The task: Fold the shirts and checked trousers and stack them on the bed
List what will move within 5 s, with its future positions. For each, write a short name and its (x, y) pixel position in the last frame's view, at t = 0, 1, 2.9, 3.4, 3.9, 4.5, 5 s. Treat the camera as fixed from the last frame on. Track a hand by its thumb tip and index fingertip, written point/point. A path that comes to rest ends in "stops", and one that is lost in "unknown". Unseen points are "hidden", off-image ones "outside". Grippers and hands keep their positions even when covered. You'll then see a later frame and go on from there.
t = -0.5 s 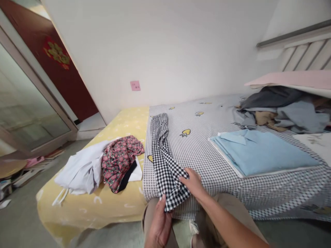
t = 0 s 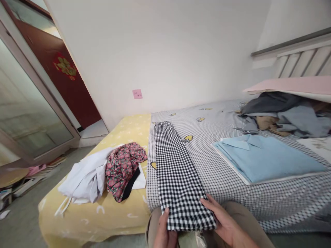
black-and-white checked trousers: (176, 169) (173, 169) (170, 168) (167, 163) (168, 162) (169, 163) (170, 167)
left hand: (166, 207)/(172, 206) (174, 211)/(172, 205) (162, 171)/(162, 165) stops
right hand: (199, 199)/(200, 196) (199, 208)/(201, 205) (185, 159)/(186, 157) (181, 147)/(181, 146) (187, 145)/(184, 144) (190, 140)/(188, 137) (176, 151)/(177, 146)

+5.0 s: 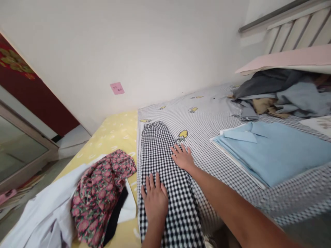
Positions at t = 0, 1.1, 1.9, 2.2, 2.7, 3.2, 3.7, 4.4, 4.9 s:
black-and-white checked trousers: (165, 178) (168, 194) (168, 193) (167, 194) (166, 191) (170, 197) stops
left hand: (158, 185)/(156, 174) outside/(159, 227) outside outside outside outside outside outside outside
right hand: (171, 154)/(171, 147) (210, 241)/(200, 238) outside outside outside outside outside outside outside

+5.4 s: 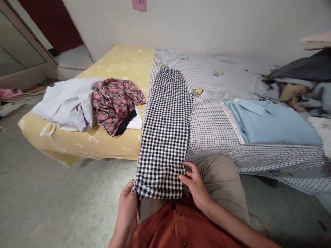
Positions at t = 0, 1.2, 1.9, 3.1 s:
left hand: (139, 192)/(139, 191) (141, 193)/(140, 187) (141, 194)/(140, 186) (148, 174)/(147, 179)

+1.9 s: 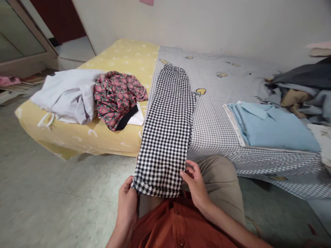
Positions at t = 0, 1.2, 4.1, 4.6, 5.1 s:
left hand: (140, 190)/(139, 182) (147, 171)/(146, 176) unknown
right hand: (181, 170)/(185, 163) (175, 175)/(180, 164) (185, 134)/(189, 140) (180, 151)/(184, 150) (169, 175)/(168, 172)

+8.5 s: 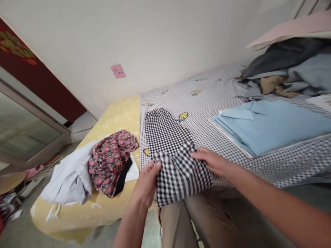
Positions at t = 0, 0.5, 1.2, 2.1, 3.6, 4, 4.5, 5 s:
left hand: (162, 163)/(162, 163) (158, 157)/(155, 153) (156, 161)/(155, 157) (148, 153)/(150, 146) (167, 146)/(160, 140) stops
right hand: (189, 154)/(184, 152) (181, 144)/(182, 134) (162, 151)/(160, 145) (161, 149)/(159, 142) (183, 136)/(184, 130) (203, 146)/(194, 143) (210, 181)/(209, 176) (202, 182)/(204, 180)

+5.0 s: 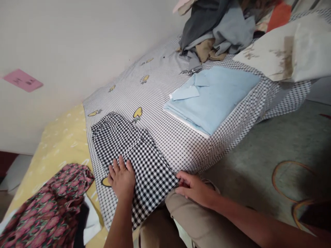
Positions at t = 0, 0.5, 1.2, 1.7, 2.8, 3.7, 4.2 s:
black-and-white checked trousers: (131, 158) (133, 161) (133, 161) (133, 161) (130, 161) (133, 215) (142, 164)
left hand: (127, 162)/(119, 158) (128, 164)/(120, 159) (128, 166)/(121, 160) (119, 212)/(117, 196) (128, 205)/(126, 189) outside/(121, 228) (91, 182)/(106, 172)
right hand: (175, 191)/(177, 184) (178, 175)/(182, 181) (138, 154)/(135, 145) (183, 172)/(168, 164) (165, 154)/(148, 157) (160, 195)/(159, 204) (141, 146)/(147, 134)

